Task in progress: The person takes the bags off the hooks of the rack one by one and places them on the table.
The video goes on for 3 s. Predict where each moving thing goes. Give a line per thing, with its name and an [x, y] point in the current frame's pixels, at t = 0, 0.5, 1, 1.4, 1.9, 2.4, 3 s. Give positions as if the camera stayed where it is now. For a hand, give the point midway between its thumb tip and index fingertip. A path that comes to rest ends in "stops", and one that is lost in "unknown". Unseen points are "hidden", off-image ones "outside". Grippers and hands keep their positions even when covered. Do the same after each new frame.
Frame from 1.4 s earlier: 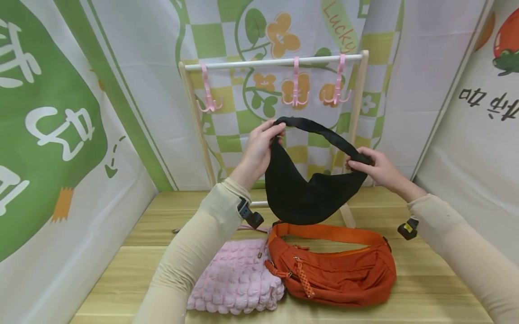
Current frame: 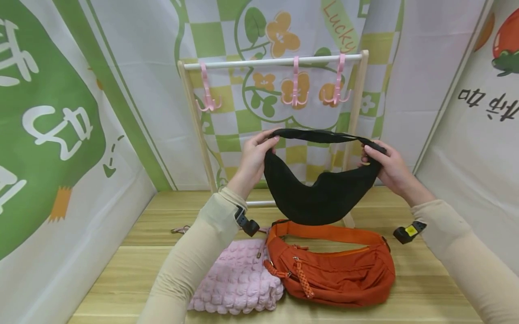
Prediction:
black crescent shoulder bag: [319, 200] [323, 202] [325, 201] [326, 201] [329, 204] [333, 208] [346, 211]
left hand: [273, 133] [274, 142] [273, 145] [269, 144] [270, 144] [274, 146] [283, 155]
right hand: [356, 149] [362, 150] [369, 151] [372, 151] [375, 153] [380, 155] [393, 157]

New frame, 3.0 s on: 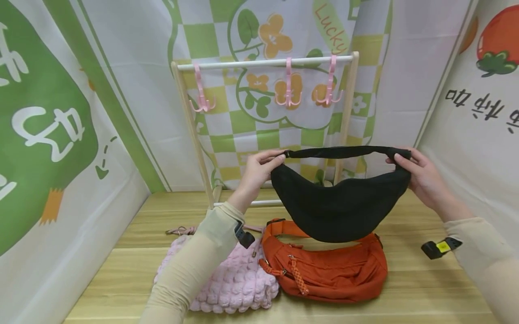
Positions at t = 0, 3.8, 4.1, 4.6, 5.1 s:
black crescent shoulder bag: [339, 209] [403, 251] [399, 252] [392, 254] [387, 256]
left hand: [277, 155] [326, 203] [324, 206] stops
right hand: [384, 156] [431, 197] [432, 200] [425, 200] [413, 206]

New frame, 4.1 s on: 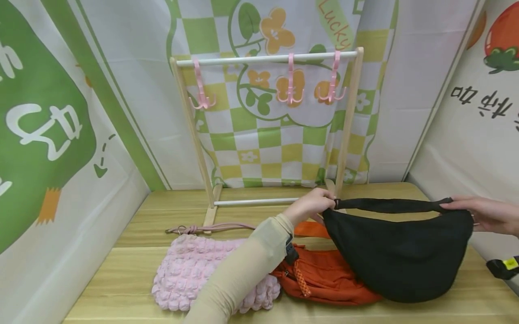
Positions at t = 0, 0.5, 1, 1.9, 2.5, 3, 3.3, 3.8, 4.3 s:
black crescent shoulder bag: [402, 253] [395, 254] [390, 256] [387, 259] stops
left hand: [327, 206] [325, 206] [325, 206] [323, 211] [320, 214] [319, 215] stops
right hand: [436, 200] [428, 200] [417, 205] [411, 212] [406, 219] stops

